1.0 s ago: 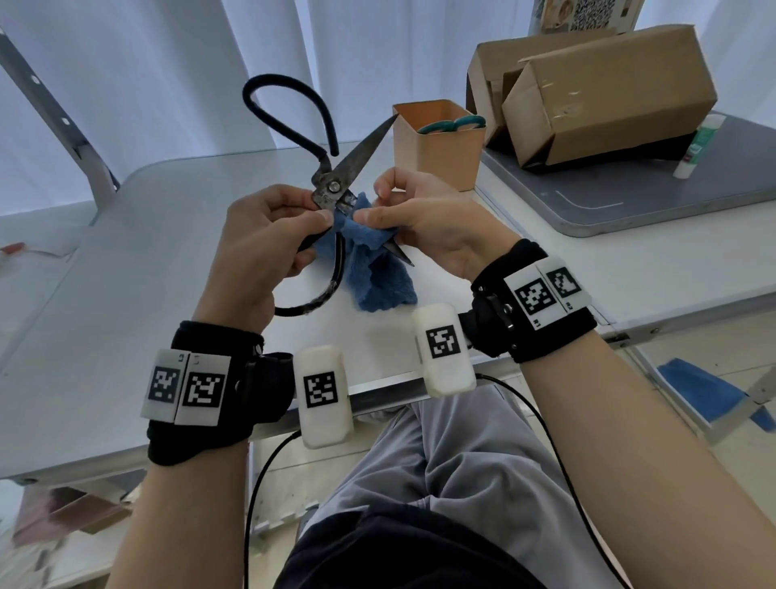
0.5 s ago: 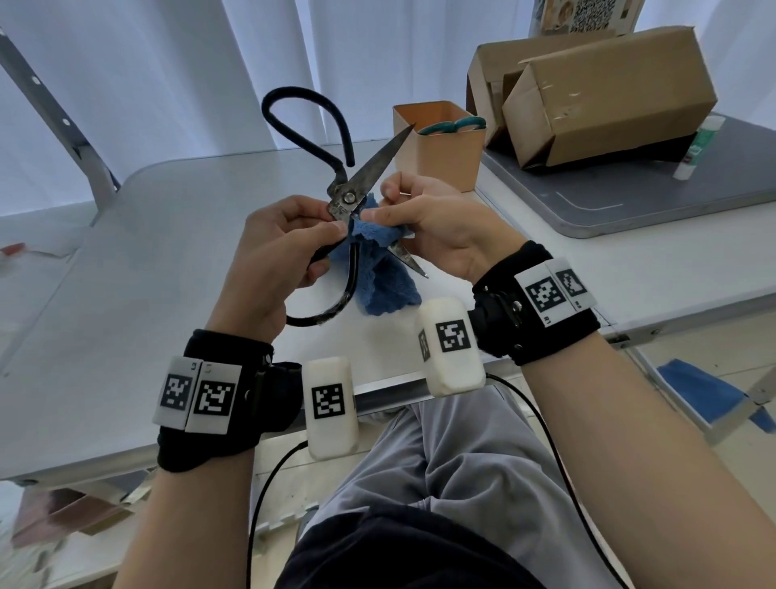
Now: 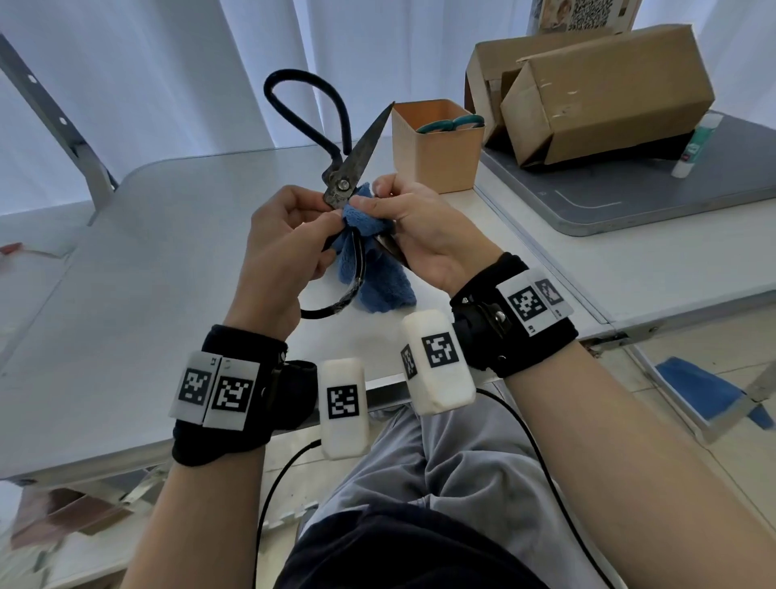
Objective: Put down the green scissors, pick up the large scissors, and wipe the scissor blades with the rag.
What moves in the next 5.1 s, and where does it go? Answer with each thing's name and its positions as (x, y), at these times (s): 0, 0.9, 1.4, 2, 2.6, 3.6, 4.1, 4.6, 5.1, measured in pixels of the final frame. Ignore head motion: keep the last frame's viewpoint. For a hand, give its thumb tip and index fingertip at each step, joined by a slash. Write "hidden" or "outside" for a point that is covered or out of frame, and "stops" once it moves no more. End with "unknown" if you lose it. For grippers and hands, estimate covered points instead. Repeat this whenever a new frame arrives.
large black scissors: (343, 188) (348, 197) (335, 195) (317, 192) (300, 186) (330, 196) (342, 199) (332, 193) (293, 175)
blue rag: (376, 265) (375, 271) (377, 274) (367, 279) (365, 280) (371, 277) (375, 275) stops
left hand: (340, 213)/(333, 211) (342, 224)/(335, 217) (332, 224)/(323, 216) (315, 215)/(307, 210) (300, 210)/(292, 206) (324, 221)/(315, 213) (337, 228)/(330, 221) (330, 221)/(321, 216) (294, 202)/(290, 195)
right hand: (355, 205)/(382, 197) (352, 220)/(381, 207) (356, 234)/(381, 218) (358, 249)/(383, 231) (367, 261)/(384, 236) (346, 231)/(369, 213) (352, 218)/(382, 200) (356, 229)/(383, 206) (363, 243)/(385, 220)

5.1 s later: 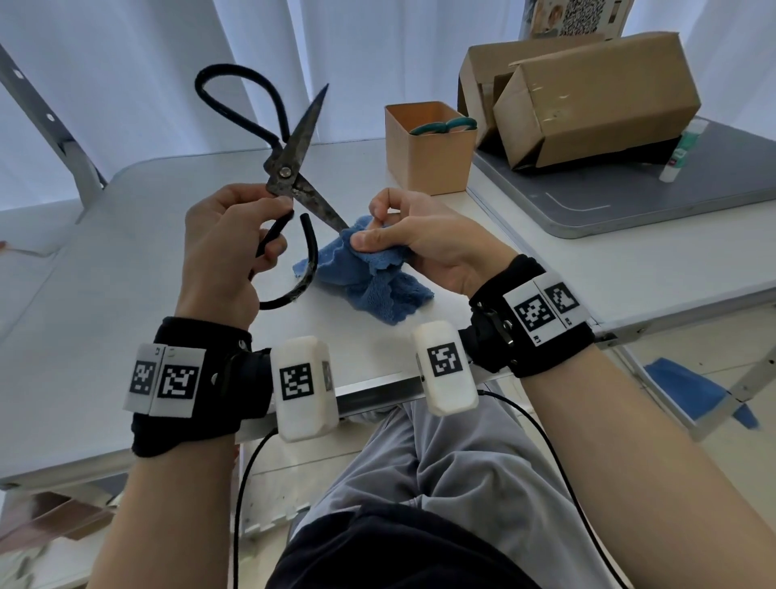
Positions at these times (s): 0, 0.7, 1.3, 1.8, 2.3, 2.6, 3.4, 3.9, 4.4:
large black scissors: (285, 175) (233, 145) (265, 100) (285, 100) (289, 93) (310, 112) (354, 70) (400, 68) (446, 96)
blue rag: (371, 273) (357, 265) (424, 199) stops
left hand: (286, 203)/(282, 195) (238, 173)/(235, 164) (269, 129)/(271, 126) (299, 123)/(307, 124) (293, 97)/(300, 108) (203, 93)/(212, 107) (311, 159)/(328, 178) (360, 98)/(359, 86) (414, 95)/(408, 89)
right hand: (355, 244)/(377, 221) (362, 292)/(348, 246) (423, 186)/(433, 167) (342, 131)/(333, 173) (354, 108)/(340, 140) (376, 109)/(365, 146) (385, 103)/(370, 119) (435, 72)/(427, 91) (478, 82)/(482, 83)

